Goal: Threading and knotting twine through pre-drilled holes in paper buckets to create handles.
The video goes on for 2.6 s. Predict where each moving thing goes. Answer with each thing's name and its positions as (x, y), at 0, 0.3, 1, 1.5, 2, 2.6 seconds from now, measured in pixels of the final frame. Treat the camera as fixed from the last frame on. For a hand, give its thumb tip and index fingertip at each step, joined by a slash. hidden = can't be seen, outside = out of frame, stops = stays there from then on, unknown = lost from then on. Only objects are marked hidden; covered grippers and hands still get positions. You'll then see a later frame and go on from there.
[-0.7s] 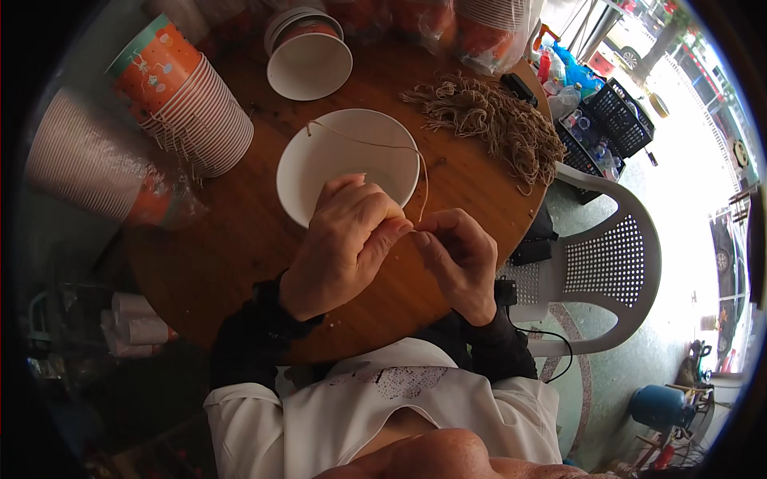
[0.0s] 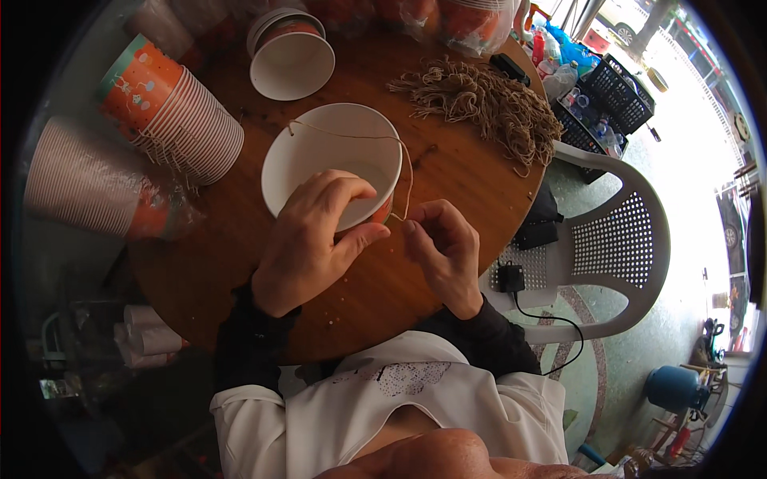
white and orange paper bucket: (333, 163) (331, 164) (336, 160) (325, 168) (312, 170) (315, 145)
length of brown twine: (403, 144) (399, 142) (406, 142) (388, 139) (369, 198) (335, 134)
left hand: (378, 223)/(372, 198) (365, 223)/(373, 190) (370, 217)/(372, 200) (370, 214)/(375, 206) (342, 189)/(343, 175) (324, 166)/(321, 145)
right hand: (405, 226)/(408, 222) (394, 220)/(392, 214) (381, 215)/(385, 209) (389, 218)/(391, 207) (359, 183)/(359, 161) (345, 164)/(340, 151)

